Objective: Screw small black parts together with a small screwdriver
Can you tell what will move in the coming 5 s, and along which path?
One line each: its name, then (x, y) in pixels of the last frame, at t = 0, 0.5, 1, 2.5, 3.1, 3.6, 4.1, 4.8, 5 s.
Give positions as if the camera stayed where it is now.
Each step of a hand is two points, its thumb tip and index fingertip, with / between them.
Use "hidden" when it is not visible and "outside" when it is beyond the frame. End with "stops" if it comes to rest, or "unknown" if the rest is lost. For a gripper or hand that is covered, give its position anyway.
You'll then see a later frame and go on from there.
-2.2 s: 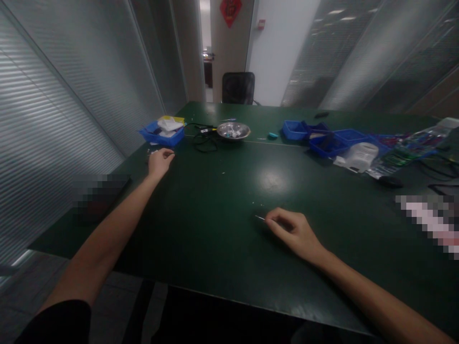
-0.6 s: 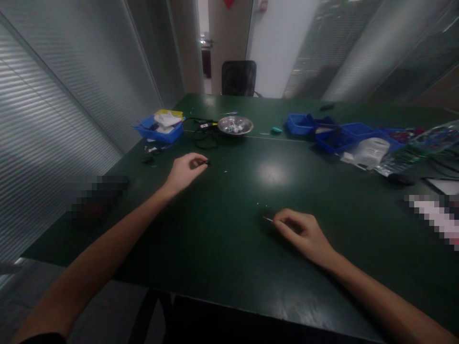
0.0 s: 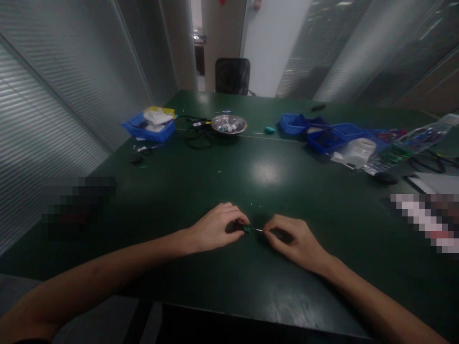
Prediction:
small screwdriver: (263, 231) (262, 231) (265, 218) stops
small black plastic part: (244, 228) (244, 226) (244, 227) (156, 154) stops
left hand: (255, 240)/(260, 233) (256, 238)/(259, 234) (255, 240)/(259, 234) (170, 161)/(169, 157) (160, 162)/(164, 155) (162, 156)/(164, 154) (162, 156)/(164, 154) (171, 161)/(171, 156) (171, 160)/(171, 156)
right hand: (280, 238)/(277, 243) (278, 239)/(276, 243) (279, 226)/(277, 233) stops

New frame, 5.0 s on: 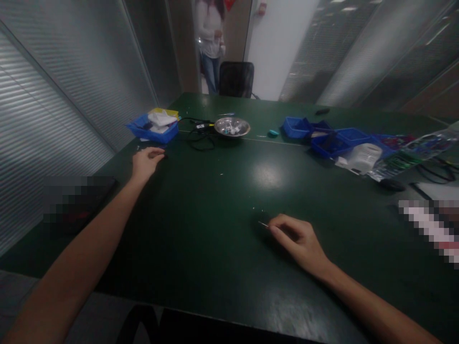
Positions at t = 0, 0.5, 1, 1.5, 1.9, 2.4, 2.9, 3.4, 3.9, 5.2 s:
small screwdriver: (268, 226) (268, 226) (267, 226) (266, 227) (263, 232) (261, 236) (267, 224) (262, 235) stops
small black plastic part: (162, 157) (161, 157) (161, 156) (220, 184) (246, 229) (246, 231) (246, 233) (245, 232) (241, 232) (167, 158)
left hand: (174, 161)/(174, 158) (173, 161)/(172, 157) (174, 163)/(173, 158) (230, 192)/(234, 180) (255, 243)/(267, 227) (256, 244)/(259, 239) (258, 247)/(260, 240) (257, 247)/(258, 241) (257, 250)/(261, 244) (175, 175)/(168, 174)
right hand: (283, 233)/(281, 239) (283, 233)/(281, 239) (283, 234)/(281, 240) (282, 234)/(280, 240) (279, 240)/(277, 244) (276, 245)/(275, 248) (282, 230)/(280, 237) (277, 244)/(276, 249) (275, 237)/(274, 245) (276, 240)/(275, 247)

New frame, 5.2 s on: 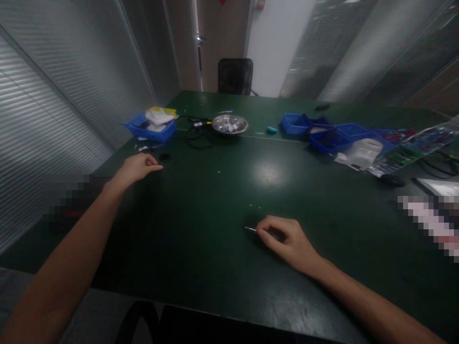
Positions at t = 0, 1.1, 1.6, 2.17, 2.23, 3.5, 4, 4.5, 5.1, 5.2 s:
small black plastic part: (164, 157) (164, 157) (165, 155) (165, 157) (165, 156) (169, 156) (240, 227) (238, 231) (242, 235) (242, 234)
left hand: (172, 173)/(165, 173) (168, 162)/(166, 157) (176, 161)/(176, 158) (178, 161)/(176, 159) (178, 161)/(176, 159) (186, 161)/(185, 158) (255, 242)/(257, 237) (251, 244)/(253, 239) (255, 247)/(255, 241) (255, 249)/(255, 242)

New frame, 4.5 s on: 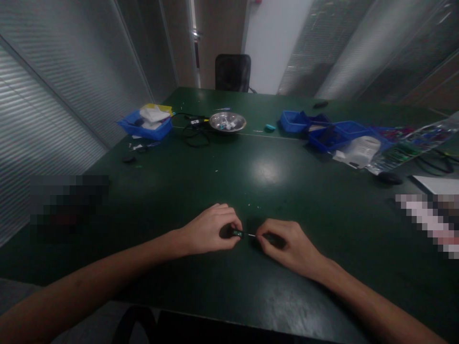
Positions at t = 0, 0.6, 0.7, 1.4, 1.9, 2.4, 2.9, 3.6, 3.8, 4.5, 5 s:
small black plastic part: (237, 233) (240, 237) (240, 236) (197, 174) (160, 156) stops
left hand: (250, 246)/(252, 241) (254, 249)/(253, 243) (254, 251)/(254, 244) (207, 184)/(212, 180) (169, 166)/(167, 158) (165, 166)/(164, 165) (164, 156)/(164, 155) (160, 159)/(166, 156) (161, 158)/(163, 155) (165, 158)/(166, 154) (174, 161)/(174, 158)
right hand: (272, 245)/(271, 249) (270, 245)/(269, 251) (271, 235)/(272, 243) (272, 240)/(272, 247) (272, 241)/(271, 249) stops

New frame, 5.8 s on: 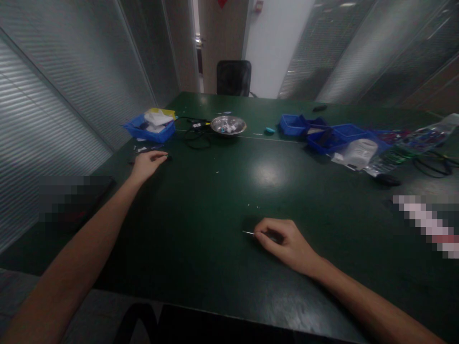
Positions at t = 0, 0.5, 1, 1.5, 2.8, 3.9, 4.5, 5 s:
small black plastic part: (167, 158) (167, 158) (167, 158) (167, 158) (237, 232) stops
left hand: (176, 164)/(177, 161) (175, 162)/(177, 161) (176, 163)/(177, 163) (177, 165)/(177, 165) (248, 245)/(252, 237) (249, 247)/(249, 241) (249, 248)/(249, 241) (250, 251)/(251, 243)

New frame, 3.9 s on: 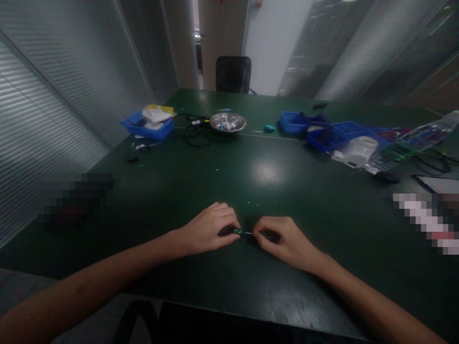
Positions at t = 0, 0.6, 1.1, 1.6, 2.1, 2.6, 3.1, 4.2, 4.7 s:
small black plastic part: (237, 231) (236, 231) (236, 231) (210, 198) (160, 159) stops
left hand: (250, 245)/(250, 239) (250, 246)/(249, 239) (250, 249)/(252, 241) (217, 204)/(223, 202) (172, 167)/(172, 163) (165, 172)/(163, 172) (167, 163)/(164, 158) (173, 165)/(172, 162) (173, 166)/(173, 162)

